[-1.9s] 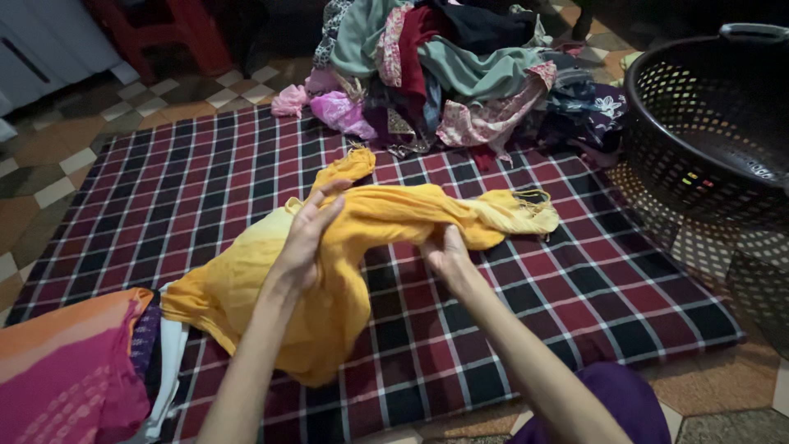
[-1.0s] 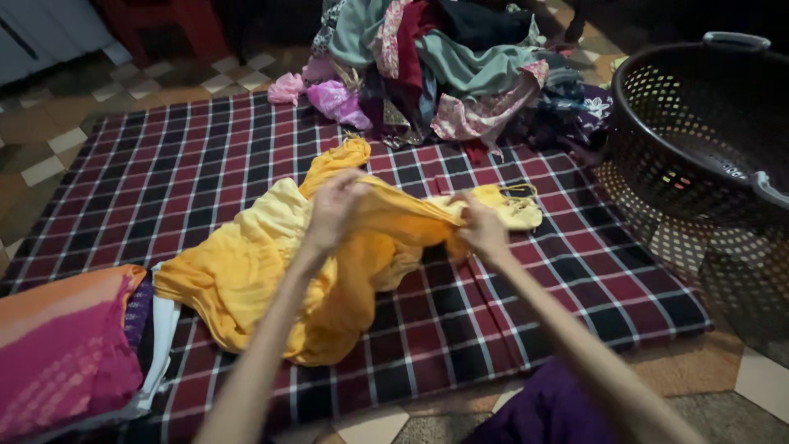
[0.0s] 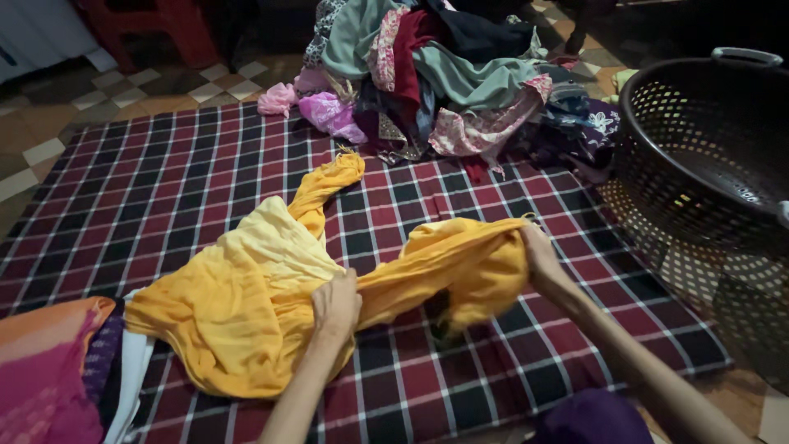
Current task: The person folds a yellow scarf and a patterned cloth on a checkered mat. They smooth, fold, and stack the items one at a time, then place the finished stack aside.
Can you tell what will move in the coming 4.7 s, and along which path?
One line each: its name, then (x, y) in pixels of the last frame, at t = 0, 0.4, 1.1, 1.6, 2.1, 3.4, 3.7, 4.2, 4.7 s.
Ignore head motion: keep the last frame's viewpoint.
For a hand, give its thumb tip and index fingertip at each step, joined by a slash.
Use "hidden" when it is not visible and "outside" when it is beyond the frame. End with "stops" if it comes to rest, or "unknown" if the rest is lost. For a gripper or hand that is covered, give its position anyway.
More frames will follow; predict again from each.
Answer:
yellow ombre fringed scarf: (308, 290) (308, 287) (328, 222) (384, 282) (414, 286) (389, 248) (388, 254) (400, 268) (386, 269)
left hand: (354, 295)/(352, 284) (351, 287)/(350, 277) (308, 249)/(312, 234) (325, 381)/(330, 379) (413, 280)/(413, 264) (305, 171)/(307, 155) (432, 253)/(428, 229) (385, 278)/(376, 252) (331, 319)/(316, 295)
right hand: (518, 225)/(503, 229) (504, 276)/(491, 250) (557, 207)/(553, 199) (637, 334)/(636, 334) (519, 258)/(508, 243) (490, 142)/(508, 110) (451, 245)/(448, 222) (511, 269)/(512, 240) (594, 287)/(609, 268)

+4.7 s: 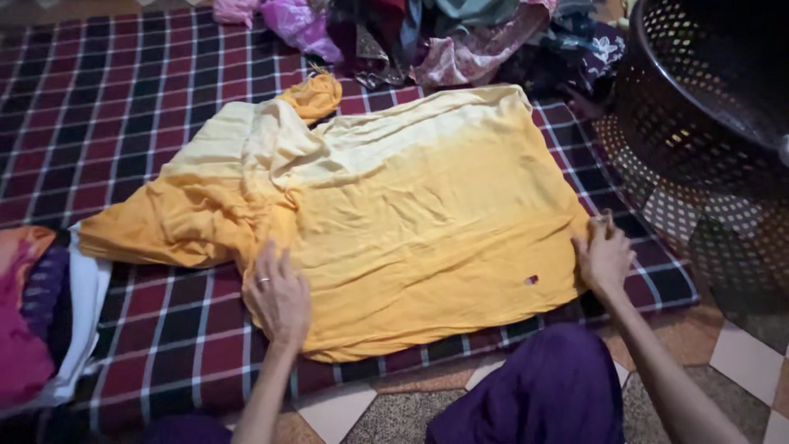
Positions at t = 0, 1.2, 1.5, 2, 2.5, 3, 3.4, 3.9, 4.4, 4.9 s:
yellow ombre fringed scarf: (364, 222) (395, 245) (434, 253) (424, 244) (401, 234) (420, 245) (425, 252) (428, 239) (444, 226) (392, 198)
left hand: (304, 274)/(287, 249) (377, 207)/(395, 157) (361, 215)/(369, 195) (181, 224)/(193, 198) (74, 258)/(80, 229) (338, 189)/(338, 178) (299, 162)/(314, 158) (219, 225)/(228, 203) (177, 262)/(163, 255) (148, 187)/(137, 183)
right hand: (578, 244)/(595, 225) (415, 200)/(428, 135) (426, 236)/(416, 211) (462, 177)/(470, 174) (529, 102)/(533, 112) (344, 169)/(349, 161) (393, 211)/(408, 197) (623, 91)/(630, 99) (679, 168)/(665, 168) (717, 102)/(701, 92)

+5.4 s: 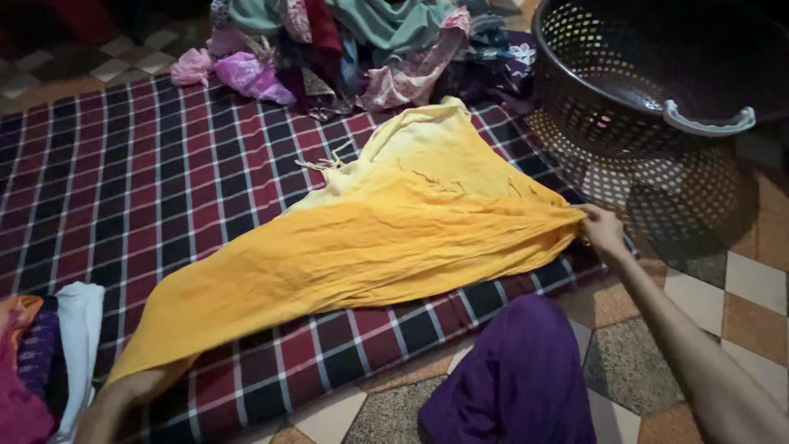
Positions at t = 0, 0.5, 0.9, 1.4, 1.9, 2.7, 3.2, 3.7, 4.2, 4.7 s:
yellow ombre fringed scarf: (382, 241) (396, 224) (393, 228) (369, 232) (373, 226) (374, 228) (365, 221) (365, 226) (375, 227) (376, 227)
left hand: (199, 346)/(196, 329) (495, 252)/(492, 236) (512, 219)/(504, 211) (436, 222)/(436, 223) (437, 214)/(430, 213) (446, 218)/(447, 212) (457, 208)/(437, 171) (440, 222)/(451, 212) (413, 264)/(417, 254) (417, 277)/(427, 270)
right hand: (578, 219)/(570, 212) (570, 221)/(584, 213) (512, 220)/(518, 197) (472, 226)/(472, 212) (480, 203)/(478, 202) (463, 216)/(461, 189) (472, 205)/(460, 189) (597, 168)/(590, 156) (620, 201)/(626, 197) (633, 183)/(637, 181)

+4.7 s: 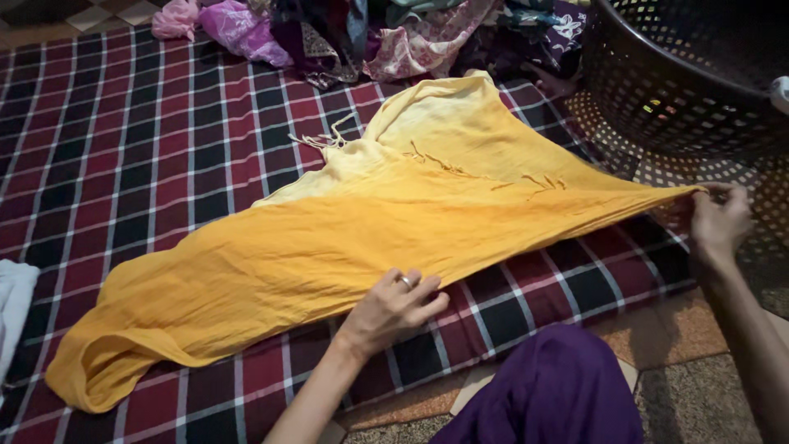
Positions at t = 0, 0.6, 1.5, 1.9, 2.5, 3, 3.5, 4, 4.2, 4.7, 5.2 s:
yellow ombre fringed scarf: (376, 228) (374, 224) (371, 218) (367, 230) (349, 240) (354, 232) (349, 235) (362, 230) (372, 236) (373, 249) (379, 232)
left hand: (423, 298)/(436, 290) (432, 288)/(424, 275) (396, 258)/(389, 260) (409, 277)/(407, 265) (302, 294)/(296, 296) (133, 320)/(136, 324) (41, 342)/(40, 343) outside outside outside (61, 297)/(45, 282)
right hand: (699, 193)/(703, 192) (660, 210)/(655, 200) (477, 267)/(461, 248) (471, 225)/(466, 213) (507, 195)/(493, 192) (545, 187)/(549, 175) (556, 192)/(549, 178) (579, 243)/(578, 226) (601, 255)/(602, 244) (625, 256)/(627, 238) (606, 227)/(611, 209)

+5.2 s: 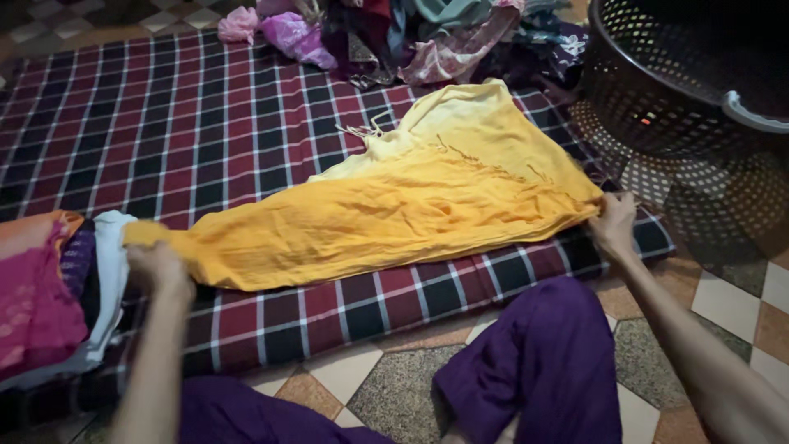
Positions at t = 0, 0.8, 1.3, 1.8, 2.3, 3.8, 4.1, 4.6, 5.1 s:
yellow ombre fringed scarf: (413, 203) (399, 209) (393, 206) (390, 211) (390, 210) (365, 95) (366, 52) (347, 23) outside
left hand: (161, 241)/(149, 229) (383, 255)/(372, 234) (383, 252)/(374, 240) (410, 238)/(408, 229) (397, 227)/(390, 228) (307, 105)/(305, 107) (209, 59)/(195, 49) outside outside
right hand: (592, 211)/(596, 196) (419, 254)/(432, 233) (449, 230)/(451, 240) (434, 221)/(432, 229) (424, 214)/(417, 211) outside outside outside outside

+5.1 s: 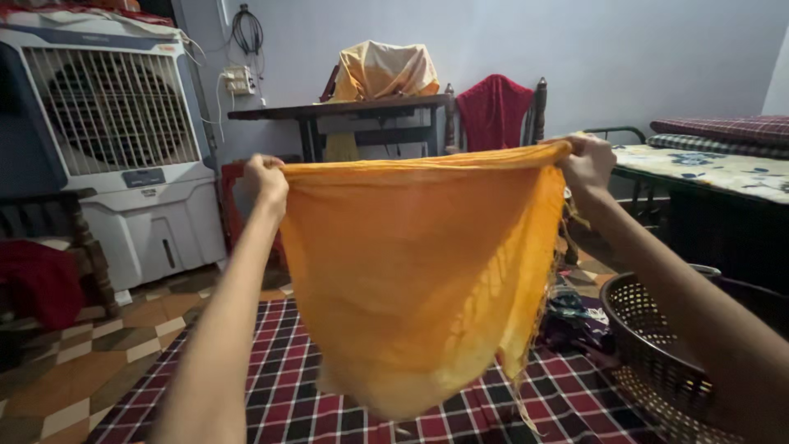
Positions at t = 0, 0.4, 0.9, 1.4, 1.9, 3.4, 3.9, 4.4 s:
yellow ombre fringed scarf: (419, 271) (417, 273) (427, 270) (432, 293) (435, 330) (423, 336) (408, 292) (421, 306)
left hand: (268, 173)/(278, 169) (287, 176)/(290, 164) (300, 195)/(301, 187) (305, 213)/(307, 204) (312, 224)/(316, 223) (290, 227)/(305, 219) (283, 208)/(291, 194) (288, 221)/(292, 212)
right hand: (551, 151)/(546, 143) (574, 166)/(567, 164) (582, 171)/(584, 173) (560, 192)/(567, 184) (553, 225)/(562, 223) (539, 214)/(540, 217) (558, 192)/(559, 192) (548, 193)/(557, 192)

